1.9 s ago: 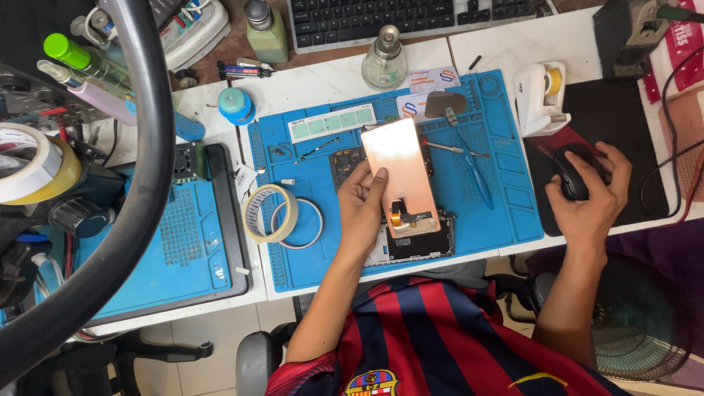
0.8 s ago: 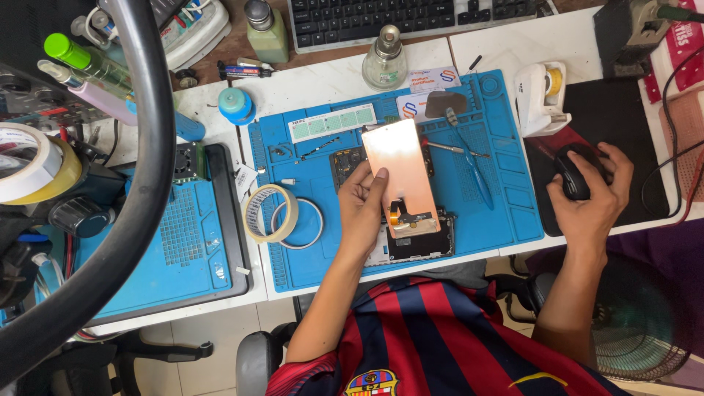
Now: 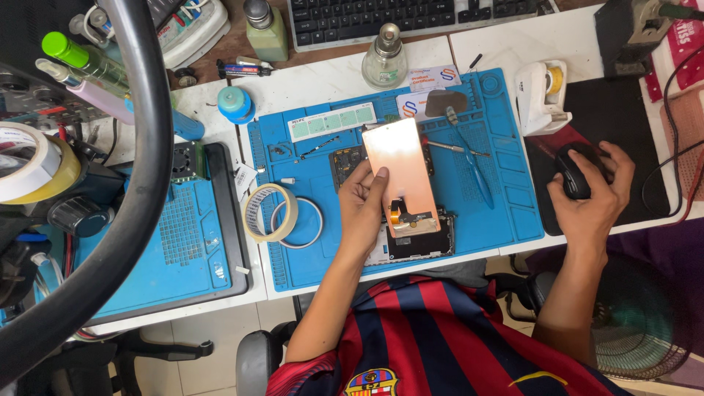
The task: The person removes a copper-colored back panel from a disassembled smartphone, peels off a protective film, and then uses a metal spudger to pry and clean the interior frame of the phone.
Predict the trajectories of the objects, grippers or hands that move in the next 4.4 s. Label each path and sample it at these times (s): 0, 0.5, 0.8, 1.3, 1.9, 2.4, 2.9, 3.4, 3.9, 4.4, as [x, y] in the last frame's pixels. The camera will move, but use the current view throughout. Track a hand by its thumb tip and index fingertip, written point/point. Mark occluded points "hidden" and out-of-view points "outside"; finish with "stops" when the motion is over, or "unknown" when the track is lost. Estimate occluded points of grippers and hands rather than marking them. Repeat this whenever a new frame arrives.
copper-backed phone display panel: [400, 178] [393, 173] [387, 174] [385, 173] [379, 178] [373, 172] [386, 176] [391, 180] [393, 177] [399, 178]
left hand: [384, 171]/[393, 164] [378, 168]/[376, 154] [371, 174]/[367, 146] [370, 178]/[361, 152] [364, 175]/[354, 152] [356, 173]/[345, 152] [369, 176]/[364, 155] [375, 181]/[368, 157] [364, 177]/[377, 169] [327, 174]/[333, 168]
right hand: [560, 183]/[568, 159] [497, 174]/[505, 150] [402, 177]/[400, 146] [437, 148]/[433, 123] [401, 212]/[428, 119] [415, 212]/[429, 113] [399, 190]/[421, 111] [409, 170]/[431, 102] [402, 164]/[412, 116] [410, 159]/[424, 110]

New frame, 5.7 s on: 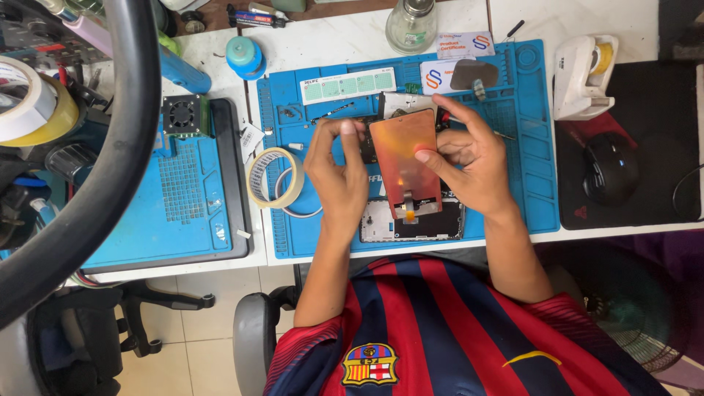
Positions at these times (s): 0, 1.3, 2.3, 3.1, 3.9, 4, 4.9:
copper-backed phone display panel: [408, 162] [412, 154] [417, 164] [445, 129] [445, 123] [444, 123] [436, 140]
left hand: [350, 122]/[357, 130] [394, 150]/[392, 147] [399, 153]/[401, 152] [387, 181]/[382, 127] [385, 146]/[388, 151] [396, 154]/[392, 153] [406, 163]/[402, 160]
right hand: [419, 153]/[437, 95] [476, 119]/[471, 107] [463, 119]/[473, 85] [469, 113]/[512, 67] [473, 108]/[515, 67] [470, 110]/[514, 68] [463, 126]/[499, 78]

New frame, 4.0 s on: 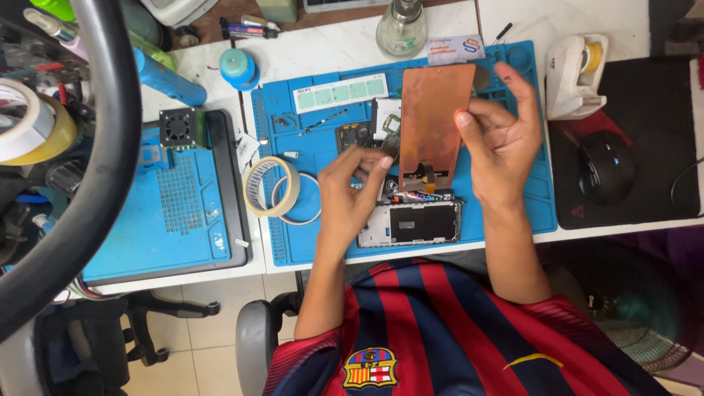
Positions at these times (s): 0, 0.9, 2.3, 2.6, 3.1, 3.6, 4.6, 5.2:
copper-backed phone display panel: [433, 129] [427, 146] [420, 142] [402, 151] [390, 129] [407, 118] [397, 125] [402, 120]
left hand: [387, 160]/[383, 160] [397, 169]/[394, 166] [391, 161]/[391, 158] [380, 172]/[380, 171] [375, 170]/[372, 149] [376, 173]/[386, 157] [377, 174]/[374, 171] [368, 170]/[374, 176]
right hand: [458, 115]/[499, 73] [452, 132]/[485, 84] [445, 127]/[481, 82] [428, 145]/[454, 97] [422, 150]/[444, 108] [430, 146]/[453, 110] stops

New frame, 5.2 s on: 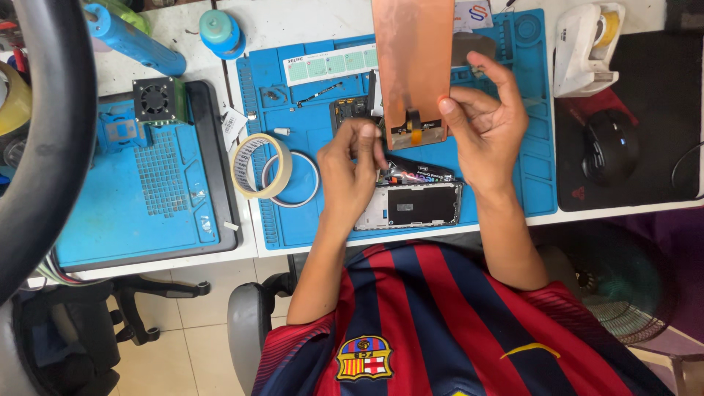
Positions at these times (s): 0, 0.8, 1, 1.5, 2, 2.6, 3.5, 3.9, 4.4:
copper-backed phone display panel: [415, 66] [405, 63] [413, 58] [395, 70] [384, 70] [378, 68] [368, 91] [414, 90] [407, 73]
left hand: [374, 126]/[380, 134] [379, 139]/[376, 99] [366, 132]/[372, 127] [379, 135]/[381, 118] [369, 134]/[371, 117] [367, 137]/[371, 121] [371, 141]/[375, 128] [384, 145]/[384, 116] [383, 132]/[388, 107]
right hand: [441, 100]/[472, 56] [426, 121]/[460, 56] [433, 117]/[465, 51] [416, 143]/[448, 62] [419, 144]/[451, 69] [425, 144]/[451, 75] [430, 139]/[433, 108] [428, 144]/[430, 112] [436, 134]/[435, 101]

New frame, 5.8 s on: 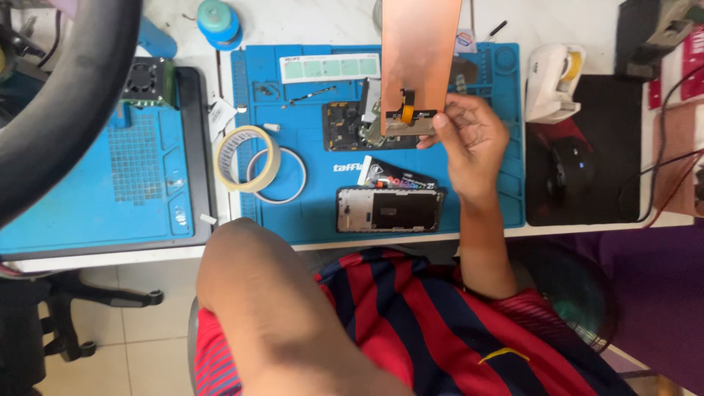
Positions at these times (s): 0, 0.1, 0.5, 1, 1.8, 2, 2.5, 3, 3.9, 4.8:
copper-backed phone display panel: [418, 59] [420, 65] [409, 76] [402, 80] [393, 103] [403, 100] [396, 110] [408, 134] [466, 112] [565, 102]
black and silver phone frame: [389, 210] [389, 210] [389, 210] [389, 210] [389, 210] [389, 210] [389, 210] [389, 210] [389, 210] [304, 133]
left hand: [346, 212]/[331, 188] [347, 212]/[330, 189] [360, 201]/[335, 175] [360, 202]/[302, 181] [365, 138]/[377, 115] [370, 143]/[367, 114] [355, 140]/[357, 131] [364, 150]/[373, 141] [355, 257]/[354, 197] [266, 217]/[310, 161]
right hand: [439, 116]/[441, 99] [434, 127]/[438, 109] [437, 137]/[440, 118] [431, 141]/[435, 121] [418, 154]/[417, 138] [423, 153]/[424, 138] [432, 145]/[429, 151] [458, 126]/[393, 104] [524, 72]/[463, 64] [644, 73]/[570, 62]

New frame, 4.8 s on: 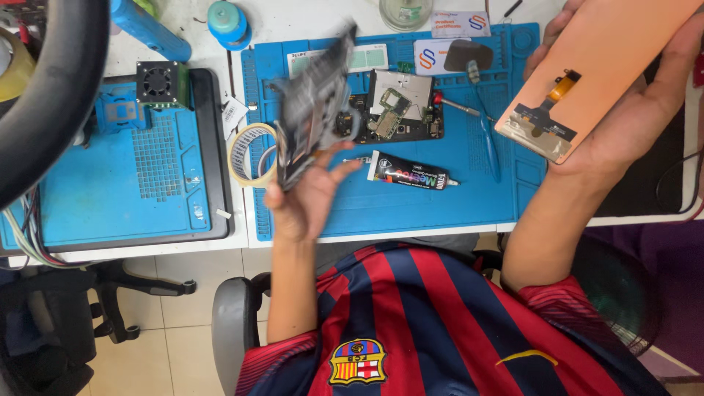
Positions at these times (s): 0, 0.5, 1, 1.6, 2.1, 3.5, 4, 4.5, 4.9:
copper-backed phone display panel: [594, 66] [550, 99] [514, 120] [503, 117] [524, 93] [606, 127] [439, 136] [419, 151] [409, 154]
black and silver phone frame: [312, 108] [405, 72] [431, 99] [420, 124] [391, 110] [390, 153] [298, 106] [333, 107] [337, 107]
left hand: [272, 191]/[317, 136] [379, 169]/[401, 110] [359, 164]/[374, 134] [359, 132]/[401, 93] [358, 131]/[385, 80] [370, 184]/[377, 100] [264, 138]/[303, 79] [291, 134]/[334, 82] [304, 152]/[349, 85]
right hand: [691, 27]/[602, 20] [639, 66]/[543, 49] [587, 78]/[519, 72] [561, 62]/[491, 75] [589, 68]/[516, 43] [696, 104]/[589, 50] [462, 73]/[418, 90] [421, 112]/[417, 110] [442, 109]/[445, 99]

